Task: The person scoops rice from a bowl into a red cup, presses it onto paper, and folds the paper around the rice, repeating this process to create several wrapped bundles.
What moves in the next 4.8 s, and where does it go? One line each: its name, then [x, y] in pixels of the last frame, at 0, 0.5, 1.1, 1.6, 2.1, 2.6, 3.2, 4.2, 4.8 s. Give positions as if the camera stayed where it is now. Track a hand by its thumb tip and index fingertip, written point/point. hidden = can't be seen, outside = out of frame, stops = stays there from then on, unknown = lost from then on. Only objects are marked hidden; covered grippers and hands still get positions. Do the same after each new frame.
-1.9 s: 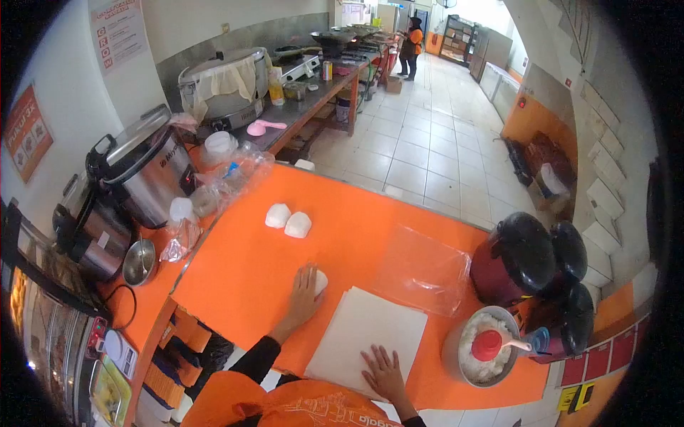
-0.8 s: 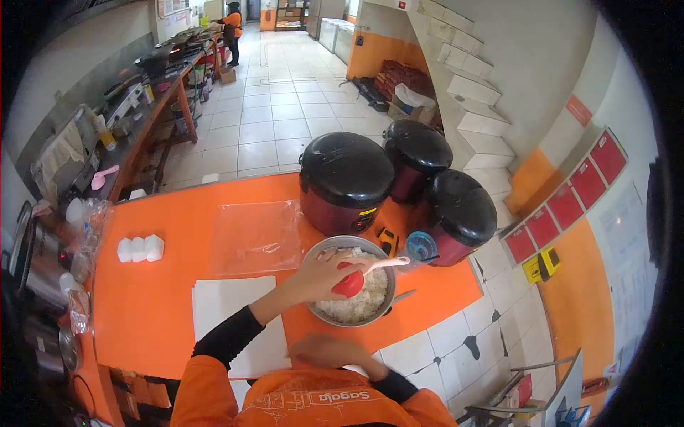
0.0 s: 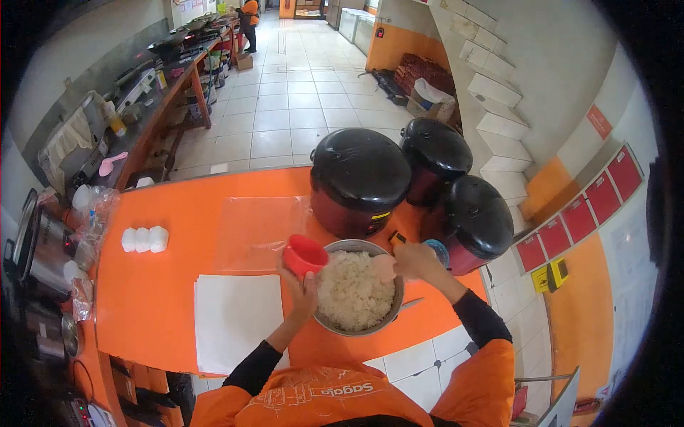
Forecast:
red plastic cup: [305, 257] [301, 255] [302, 254] [341, 296] [346, 300] [362, 308] [347, 301] [353, 287] [354, 291]
pale pink rice paddle: [386, 267] [359, 288] [347, 287] [364, 307] [392, 306] [381, 314] [363, 317] [375, 296] [370, 302]
left hand: [310, 271]/[286, 253] [304, 268]/[280, 252] [312, 270]/[283, 253] [343, 321]/[345, 287] [342, 318]/[358, 294] [355, 327]/[374, 299] [352, 322]/[358, 283] [359, 312]/[365, 274] [357, 312]/[369, 277]
right hand: [398, 267]/[404, 259] [382, 301]/[380, 298] [373, 293]/[370, 283] [378, 316]/[379, 311] [405, 305]/[411, 306] [384, 324]/[389, 326] [364, 337]/[368, 324] [377, 308]/[386, 303] [370, 321]/[375, 319]

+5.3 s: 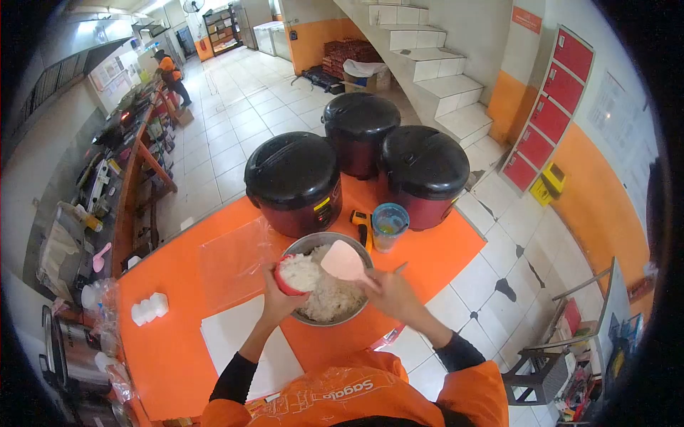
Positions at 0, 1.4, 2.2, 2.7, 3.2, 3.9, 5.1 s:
red plastic cup: [295, 275] [288, 281] [291, 280] [296, 293] [266, 336] [246, 356] [327, 266]
pale pink rice paddle: [346, 265] [304, 284] [303, 278] [303, 294] [309, 297] stops
left hand: [309, 292]/[283, 261] [308, 298]/[278, 267] [304, 294]/[276, 273] [310, 311]/[275, 281] [278, 361]/[225, 330] [250, 385]/[223, 363] [229, 390]/[225, 381]
right hand: [361, 284]/[362, 272] [330, 312]/[331, 292] [328, 298]/[330, 295] [351, 297]/[341, 292] [289, 318]/[285, 312] [237, 368]/[226, 350] [286, 370]/[280, 365]

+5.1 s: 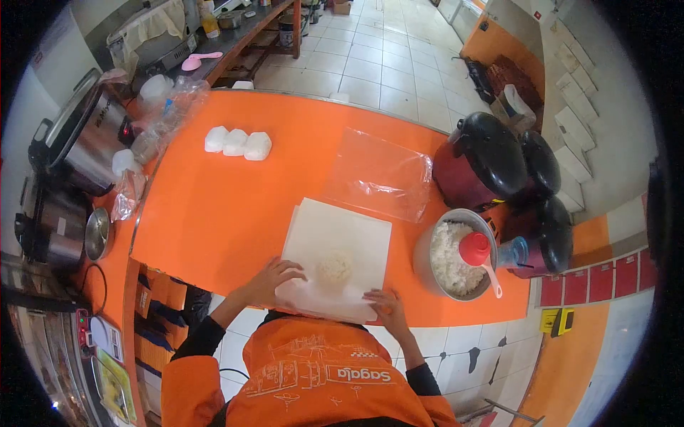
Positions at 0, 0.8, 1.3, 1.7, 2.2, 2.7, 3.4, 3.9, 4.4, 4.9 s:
white paper rice wrapper: [336, 265] [336, 254] [336, 256] [330, 273] [336, 274] [340, 269] [336, 266] [331, 269] [328, 263] [322, 258]
left hand: [301, 297]/[301, 284] [320, 295]/[331, 274] [322, 291]/[336, 268] [320, 283]/[326, 273] [325, 284]/[344, 272] [344, 279]/[344, 258] [337, 256]/[344, 254] [328, 278]/[327, 261] [333, 272]/[334, 254] [333, 264]/[309, 247]
right hand: [369, 307]/[367, 299] [353, 242]/[359, 231] [352, 235]/[360, 226] [343, 288]/[338, 270] [358, 298]/[353, 282] [365, 271]/[366, 263] [338, 264]/[339, 255] [334, 281]/[336, 263] [343, 272]/[347, 265] [336, 280]/[331, 279]

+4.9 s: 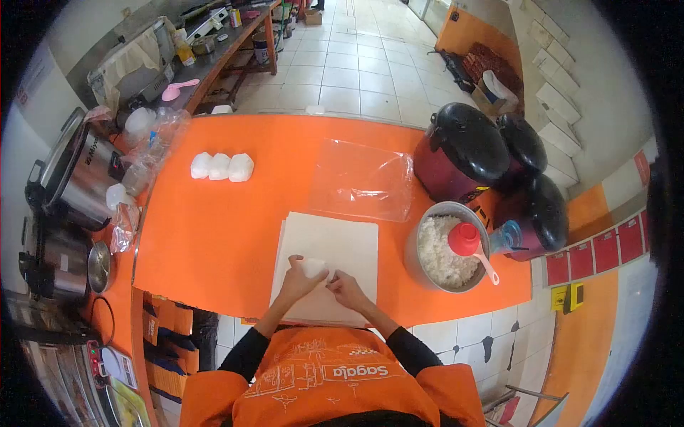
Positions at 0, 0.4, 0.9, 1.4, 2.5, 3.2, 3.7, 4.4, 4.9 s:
red plastic cup: [464, 239] [464, 239] [464, 239] [464, 239] [471, 227] [409, 195] [442, 239] [449, 251] [444, 246]
pale pink rice paddle: [485, 264] [485, 264] [485, 264] [485, 264] [479, 253] [440, 246] [483, 243] [464, 268] [477, 258]
white paper rice wrapper: [313, 268] [306, 263] [247, 254] [198, 194] [202, 189] stops
left hand: [324, 272]/[299, 259] [297, 245]/[306, 246] [246, 249]/[224, 231] [206, 195]/[183, 181] [459, 236]/[483, 213] [417, 211]/[395, 194] [443, 258]/[434, 221] [452, 263]/[453, 235] [444, 259]/[450, 229]
right hand: [330, 288]/[325, 287] [311, 285]/[315, 259] [328, 293]/[329, 268] [343, 289]/[344, 268] [489, 267]/[490, 260] [447, 254]/[444, 255] [493, 252]/[488, 249] [468, 291]/[469, 280] [485, 263]/[485, 261]

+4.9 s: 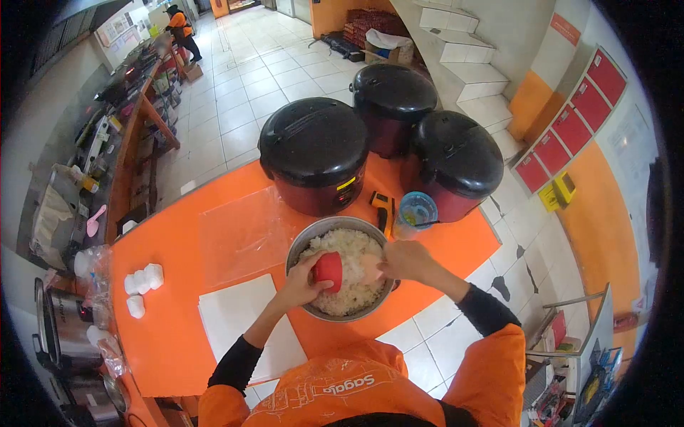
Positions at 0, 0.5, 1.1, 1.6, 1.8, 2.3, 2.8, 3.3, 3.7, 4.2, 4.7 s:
red plastic cup: [327, 272] [331, 280] [339, 286] [313, 269] [319, 278] [306, 263] [311, 269] [306, 268] [302, 267] [306, 267] [313, 266]
pale pink rice paddle: [369, 269] [368, 278] [366, 298] [373, 292] [373, 267] [369, 264] [351, 281] [348, 279] [335, 288] stops
left hand: [332, 286]/[326, 251] [325, 298]/[339, 261] [336, 307]/[344, 269] [325, 295]/[305, 255] [326, 298]/[308, 257] [322, 282]/[286, 245] [324, 283]/[298, 257] [321, 286]/[294, 253] [329, 283]/[288, 256] [326, 283]/[296, 257] [335, 287]/[306, 252]
right hand: [384, 268]/[387, 263] [383, 288]/[389, 287] [366, 308]/[371, 309] [388, 317]/[387, 292] [380, 288]/[375, 276] [365, 284]/[364, 280] [361, 295]/[357, 291] [359, 291]/[359, 290] [344, 309]/[345, 296] [338, 307]/[331, 303] [350, 301]/[353, 296]

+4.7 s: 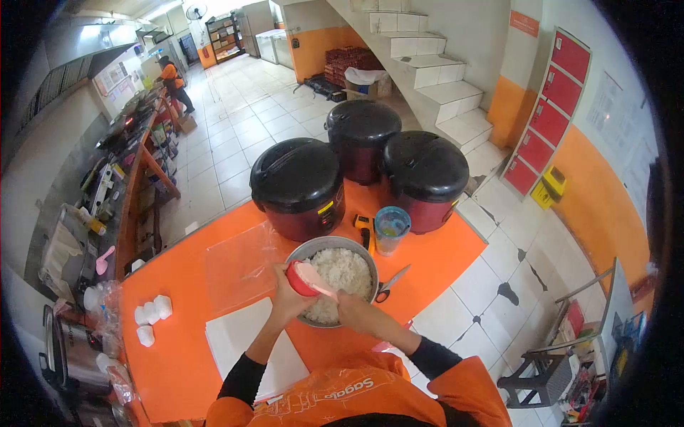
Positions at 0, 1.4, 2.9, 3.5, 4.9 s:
red plastic cup: [301, 279] [245, 355] [323, 292] stops
pale pink rice paddle: [314, 280] [253, 333] stops
left hand: [321, 294]/[292, 264] [257, 382]/[226, 362] [234, 383]/[234, 380] [224, 361]/[214, 349] [241, 371]/[238, 356]
right hand: [338, 308]/[341, 304] [244, 367]/[229, 355] [288, 371]/[283, 366] [276, 345]/[284, 344] [254, 366]/[246, 359]

